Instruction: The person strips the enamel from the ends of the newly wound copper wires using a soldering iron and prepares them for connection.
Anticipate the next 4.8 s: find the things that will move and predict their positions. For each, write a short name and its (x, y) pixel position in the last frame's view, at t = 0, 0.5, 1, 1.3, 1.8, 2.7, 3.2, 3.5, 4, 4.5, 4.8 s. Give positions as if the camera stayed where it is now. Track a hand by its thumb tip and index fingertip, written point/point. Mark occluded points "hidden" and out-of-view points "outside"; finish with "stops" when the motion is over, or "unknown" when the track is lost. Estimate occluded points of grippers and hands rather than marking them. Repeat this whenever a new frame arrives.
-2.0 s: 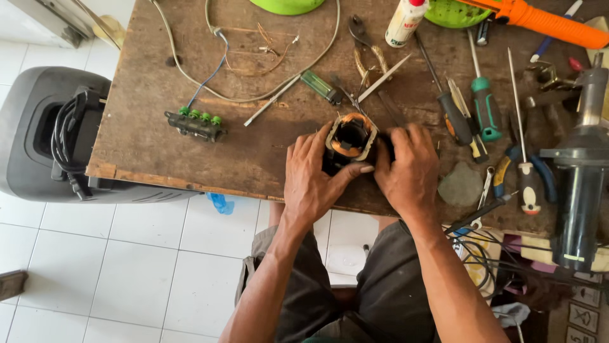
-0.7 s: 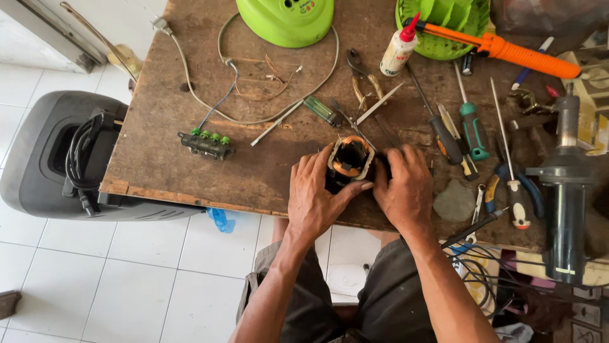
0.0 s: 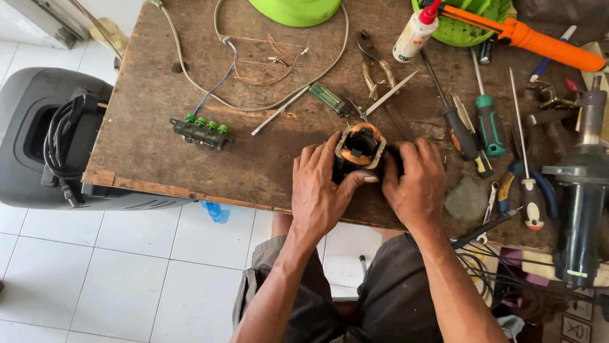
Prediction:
left hand: (375, 179)/(339, 132) (376, 172)/(341, 132) (379, 173)/(342, 133) (379, 175)/(343, 134) (377, 179)/(341, 135) (375, 178)/(339, 132) (377, 177)/(349, 133) (377, 177)/(349, 134) (377, 176)/(339, 124) (386, 189)/(341, 128) (386, 189)/(349, 136)

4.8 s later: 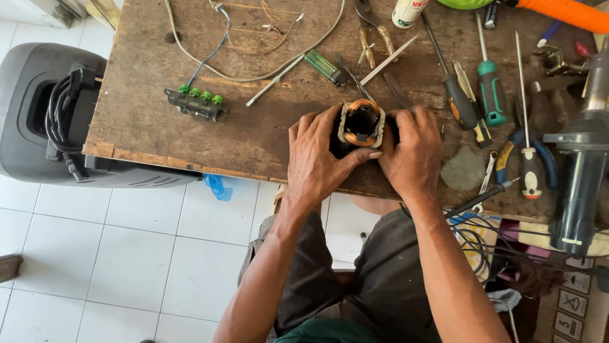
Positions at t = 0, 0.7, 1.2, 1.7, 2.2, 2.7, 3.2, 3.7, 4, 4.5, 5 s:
left hand: (379, 157)/(344, 104) (379, 157)/(343, 105) (382, 157)/(344, 105) (376, 157)/(341, 104) (372, 158)/(340, 107) (371, 159)/(341, 106) (369, 159)/(340, 104) (370, 156)/(339, 101) (366, 158)/(339, 107) (368, 158)/(341, 106) (373, 154)/(326, 98)

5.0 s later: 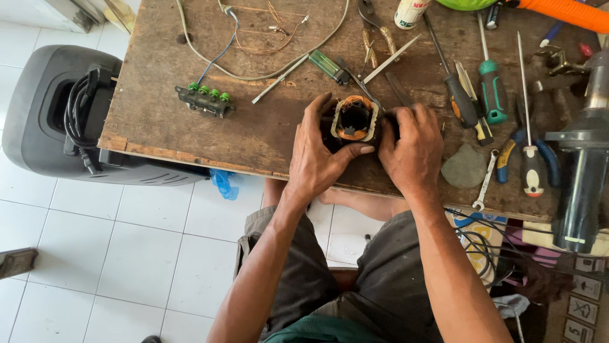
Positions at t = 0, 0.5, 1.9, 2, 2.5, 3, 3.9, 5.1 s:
left hand: (372, 149)/(328, 96) (326, 157)/(303, 127) (346, 235)/(344, 213) (346, 235)/(344, 213) (345, 235)/(343, 213) (347, 155)/(356, 137) (353, 96)/(360, 94) (349, 98)/(360, 87)
right hand: (387, 119)/(392, 115) (386, 121)/(393, 116) (377, 129)/(381, 102) (376, 128)/(380, 103) (374, 127)/(381, 105) (374, 126)/(380, 105) (363, 105)/(364, 101) (367, 104)/(371, 101)

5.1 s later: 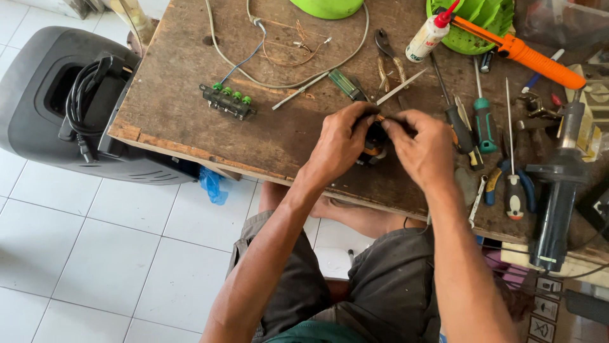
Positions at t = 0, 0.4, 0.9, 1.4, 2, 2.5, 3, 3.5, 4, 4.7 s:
motor stator with copper windings: (372, 141) (384, 144) (388, 143) (377, 144) (376, 147) (375, 147) (382, 149) stops
left hand: (370, 115)/(381, 107) (380, 124)/(392, 116) (387, 140)/(397, 125) (370, 130)/(378, 117) (372, 128)/(383, 115) (380, 126)/(381, 119) (382, 129)/(381, 130) (379, 126)/(380, 130) (385, 128)/(380, 132) (380, 148)/(383, 130)
right hand: (384, 122)/(387, 121) (395, 124)/(393, 124) (396, 126)/(394, 126) (392, 122)/(393, 125) stops

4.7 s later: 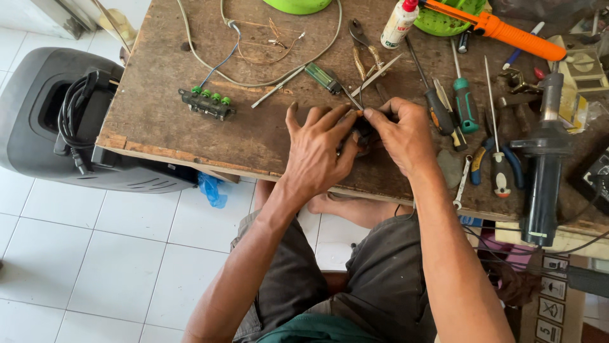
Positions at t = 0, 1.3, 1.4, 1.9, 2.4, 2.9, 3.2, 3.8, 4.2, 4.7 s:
motor stator with copper windings: (363, 134) (352, 136) (352, 136) (352, 136) (352, 136) (352, 136) (347, 125) (303, 251) (304, 303) outside
left hand: (357, 136)/(359, 118) (219, 268)/(203, 267) (223, 274)/(210, 273) (225, 256)/(217, 247) (280, 267)/(249, 227) (370, 165)/(343, 111) (361, 144)/(332, 117) (251, 256)/(320, 235) (252, 292)/(337, 292) (267, 336)/(354, 338)
right hand: (368, 108)/(372, 115) (423, 278)/(430, 264) (421, 286)/(427, 269) (399, 291)/(417, 266) (394, 293)/(415, 266) (387, 292)/(400, 268) (388, 296)/(400, 274) (390, 287)/(400, 268) stops

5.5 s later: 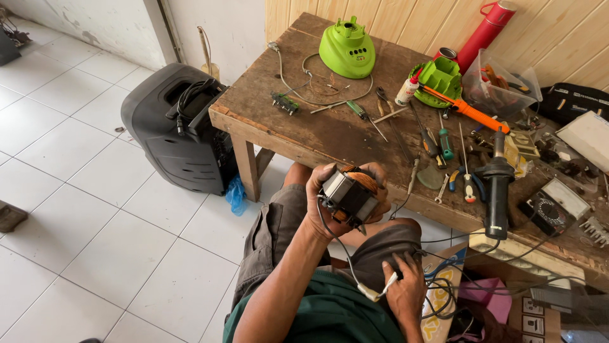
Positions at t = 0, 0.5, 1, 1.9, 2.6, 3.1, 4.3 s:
motor stator with copper windings: (350, 195) (348, 206) (350, 195) (356, 151) (359, 133) (357, 139) (357, 138)
left hand: (332, 168)/(381, 184) (333, 178)/(377, 202) (334, 167)/(373, 184) (349, 137)/(341, 150) (372, 147)/(348, 133) (357, 159)/(338, 130) (319, 198)/(304, 172)
right hand: (385, 264)/(393, 255) (386, 264)/(393, 255) (385, 264)/(393, 254) (386, 268)/(395, 258) outside (458, 300)/(464, 291) (394, 277)/(408, 262)

